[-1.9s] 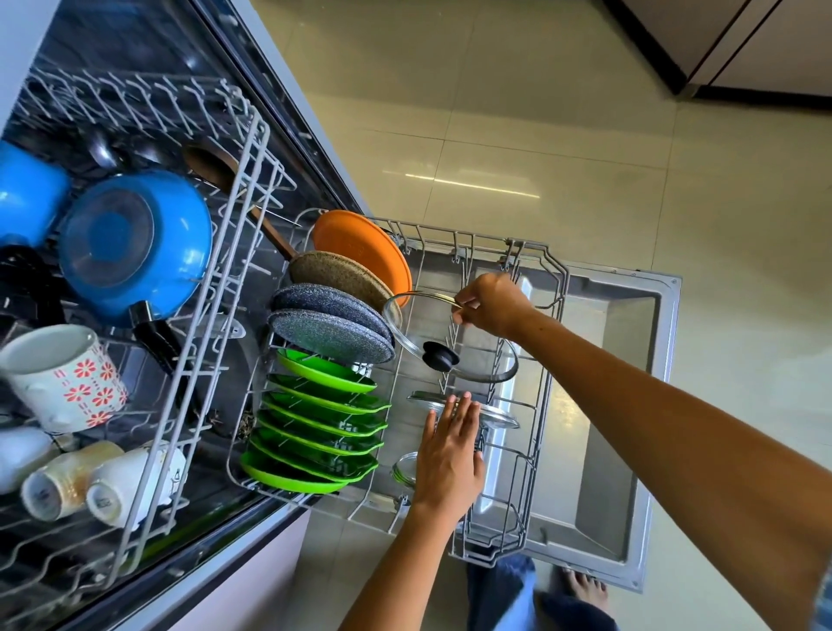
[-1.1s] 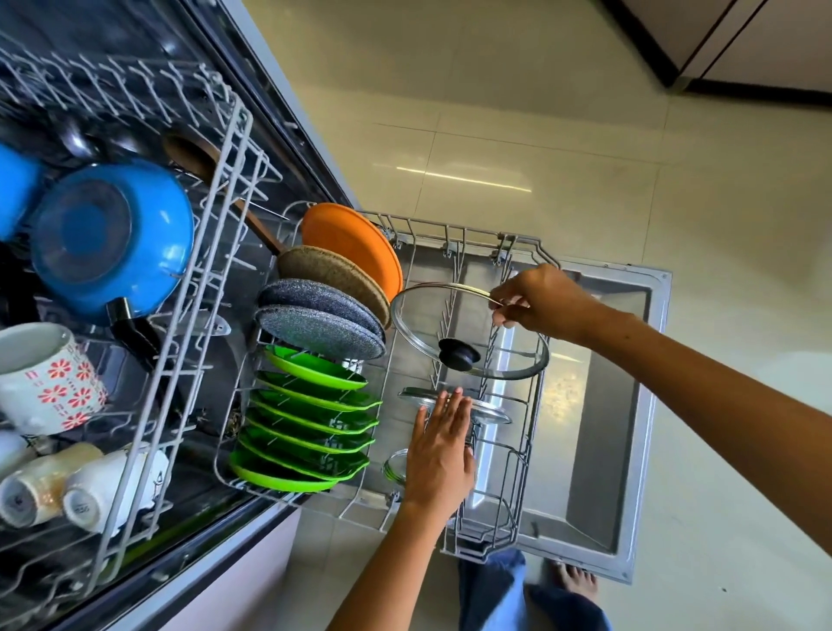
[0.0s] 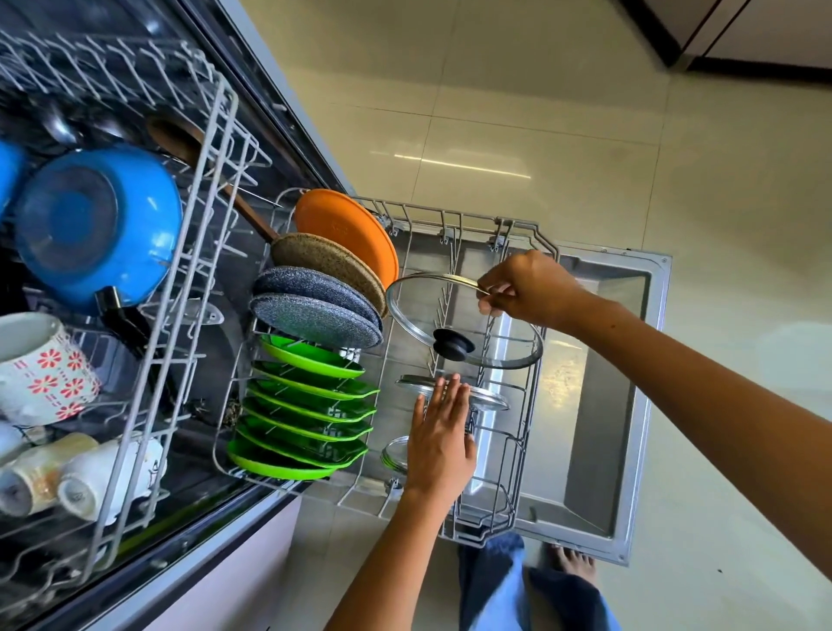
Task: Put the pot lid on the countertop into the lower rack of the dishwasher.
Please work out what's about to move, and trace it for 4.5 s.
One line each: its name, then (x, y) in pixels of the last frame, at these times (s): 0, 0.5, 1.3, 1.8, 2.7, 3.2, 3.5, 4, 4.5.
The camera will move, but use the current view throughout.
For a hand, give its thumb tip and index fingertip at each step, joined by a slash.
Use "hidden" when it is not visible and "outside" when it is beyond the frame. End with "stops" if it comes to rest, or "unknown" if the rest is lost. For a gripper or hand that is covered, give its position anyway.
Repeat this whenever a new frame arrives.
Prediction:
glass pot lid with black knob: (464, 321) (464, 315) (469, 329) (481, 338) stops
left hand: (471, 443)/(463, 384) (470, 445)/(463, 387) (469, 439)/(466, 383) (467, 419)/(458, 382) unknown
right hand: (481, 297)/(474, 287) (488, 301)/(477, 283) (517, 322)/(513, 306) (512, 340)/(504, 318) unknown

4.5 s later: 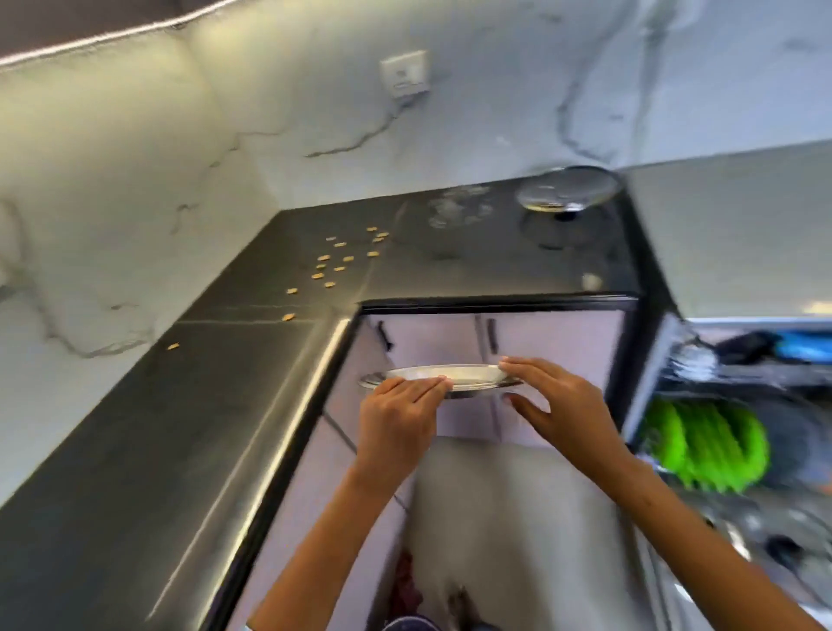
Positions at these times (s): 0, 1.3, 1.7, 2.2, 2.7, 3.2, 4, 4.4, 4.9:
stainless steel pot lid: (442, 381) outside outside outside outside outside outside outside outside
left hand: (431, 384)/(448, 381) outside outside outside outside outside outside outside (644, 292)/(637, 287)
right hand: (505, 395)/(503, 366) outside outside outside outside outside outside outside (747, 282)/(742, 275)

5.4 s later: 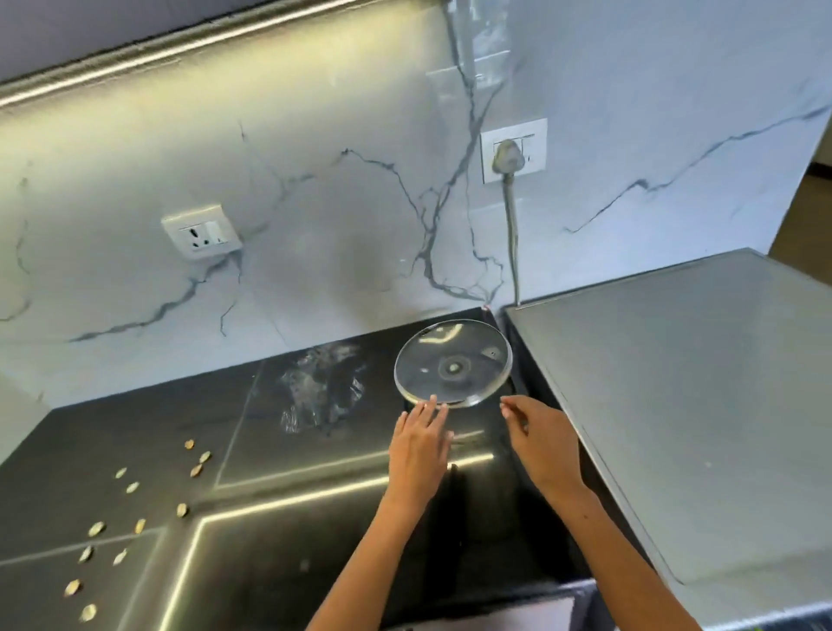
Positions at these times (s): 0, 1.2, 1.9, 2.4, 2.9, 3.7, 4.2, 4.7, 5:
glass pot lid with black knob: (452, 363) outside outside outside outside outside outside outside outside
left hand: (449, 451)/(445, 419) outside outside outside outside outside outside outside outside
right hand: (506, 408)/(501, 399) outside outside outside outside outside outside outside outside

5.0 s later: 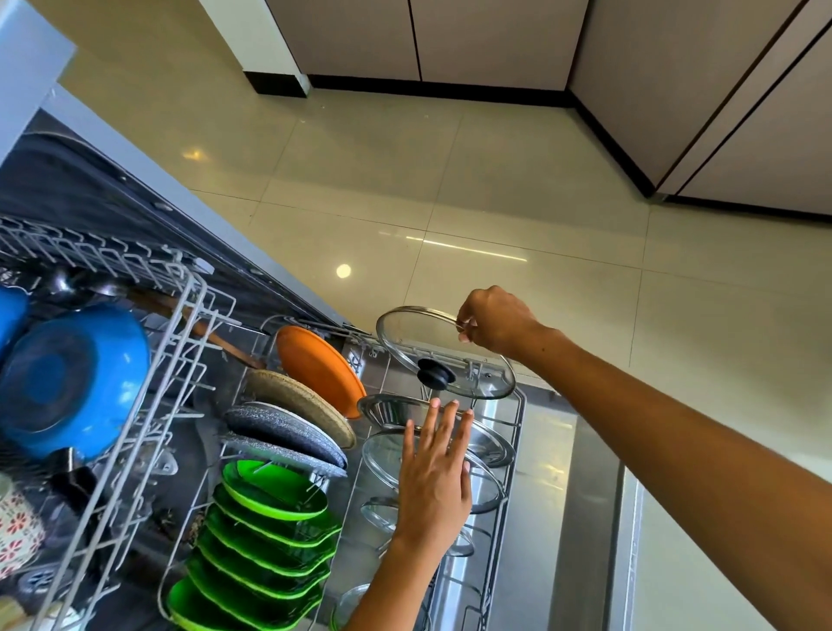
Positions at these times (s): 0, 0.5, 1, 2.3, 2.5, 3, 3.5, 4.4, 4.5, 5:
glass pot lid with black knob: (471, 479) (471, 479) (471, 479) (471, 479) (471, 479) (471, 479) (471, 479) (471, 479) (471, 479) (313, 420)
stainless steel pot lid: (449, 428) (449, 428) (449, 428) (449, 428) (449, 428) (449, 428) (449, 428) (449, 428) (449, 428) (315, 411)
glass pot lid with black knob: (445, 351) (461, 373) (469, 359) (458, 372) (460, 374) (459, 371) (447, 373) (447, 373) (447, 373) (337, 366)
lower wire dishwasher rack: (351, 489) (351, 489) (351, 489) (351, 489) (351, 489) (351, 489) (351, 489) (356, 475) (340, 472) (268, 448)
left hand: (467, 475)/(471, 413) (466, 472)/(470, 410) (467, 474)/(470, 409) (469, 470)/(472, 405) (470, 467)/(471, 402) (470, 437)/(476, 382) (450, 591)/(431, 535) (518, 617)/(472, 587) (497, 603)/(451, 579) (385, 549)/(331, 540)
right hand: (458, 334)/(458, 316) (473, 344)/(477, 329) (488, 336)/(490, 325) (466, 347)/(467, 331) (477, 347)/(477, 336) (502, 368)/(494, 340) (533, 485)/(501, 468) (499, 530)/(483, 543) (480, 521)/(464, 537) (351, 489)/(337, 492)

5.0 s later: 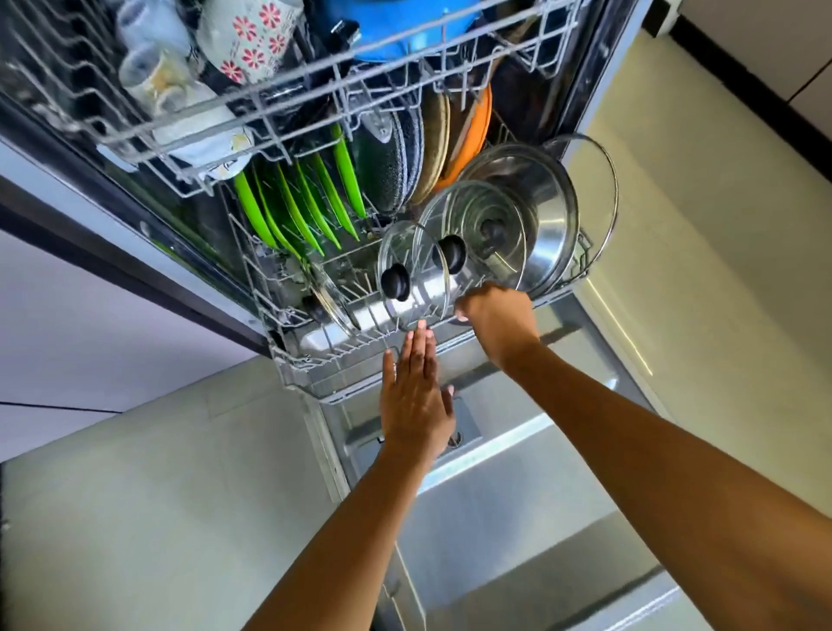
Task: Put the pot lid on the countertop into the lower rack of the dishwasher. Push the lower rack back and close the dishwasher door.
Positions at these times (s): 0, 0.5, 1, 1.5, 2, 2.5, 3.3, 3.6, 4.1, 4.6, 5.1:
glass pot lid with black knob: (471, 243) (468, 238) (464, 235) (452, 218) (424, 156) stops
stainless steel pot lid: (512, 221) (509, 217) (507, 215) (496, 196) (468, 150) stops
glass pot lid with black knob: (568, 204) (565, 202) (562, 199) (544, 175) (510, 136) stops
lower wire dishwasher rack: (397, 241) (401, 241) (399, 239) (392, 226) (375, 196) (375, 199) (383, 205) (388, 202) (381, 196) (373, 198) (373, 198)
left hand: (452, 380)/(428, 324) (445, 380)/(418, 329) (453, 383)/(416, 328) (448, 344)/(405, 292) (409, 264)/(370, 215) (392, 281)/(369, 218) (385, 265)/(362, 210) (384, 269)/(363, 211) (367, 273)/(365, 215) (448, 548)/(425, 481) outside
right hand: (481, 305)/(463, 298) (470, 307)/(453, 305) (468, 304)/(452, 302) (454, 276)/(442, 274) (418, 196)/(412, 202) (421, 225)/(408, 204) (407, 248)/(385, 198) (409, 253)/(383, 197) (408, 250)/(388, 200) (544, 493)/(534, 431) outside

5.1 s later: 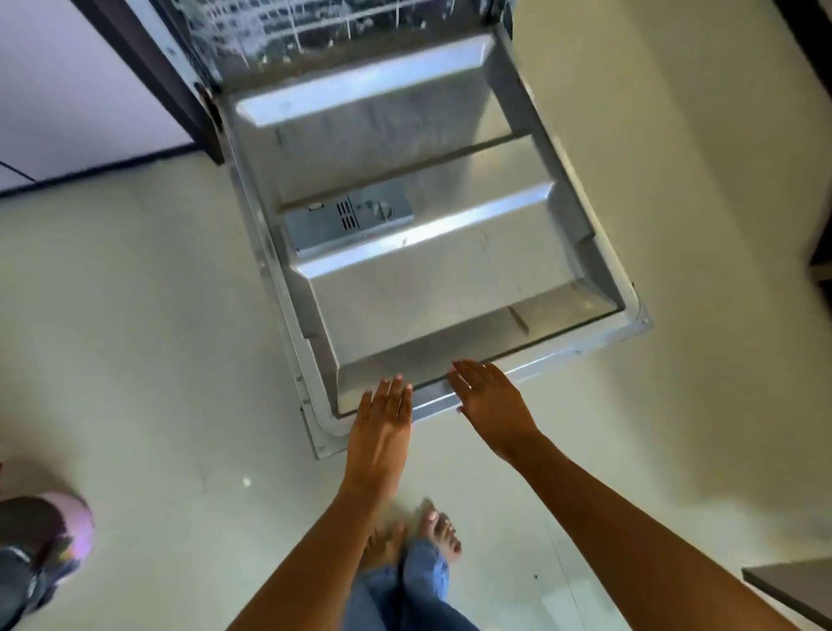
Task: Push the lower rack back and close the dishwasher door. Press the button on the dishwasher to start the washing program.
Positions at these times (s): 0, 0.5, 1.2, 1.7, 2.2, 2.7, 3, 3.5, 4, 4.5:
stainless steel dishwasher door: (422, 234) (424, 232) (476, 62) outside outside outside outside outside outside outside
left hand: (395, 451)/(398, 400) (402, 419)/(405, 400) (284, 21)/outside unknown
right hand: (473, 432)/(461, 387) (468, 394)/(456, 380) outside outside unknown

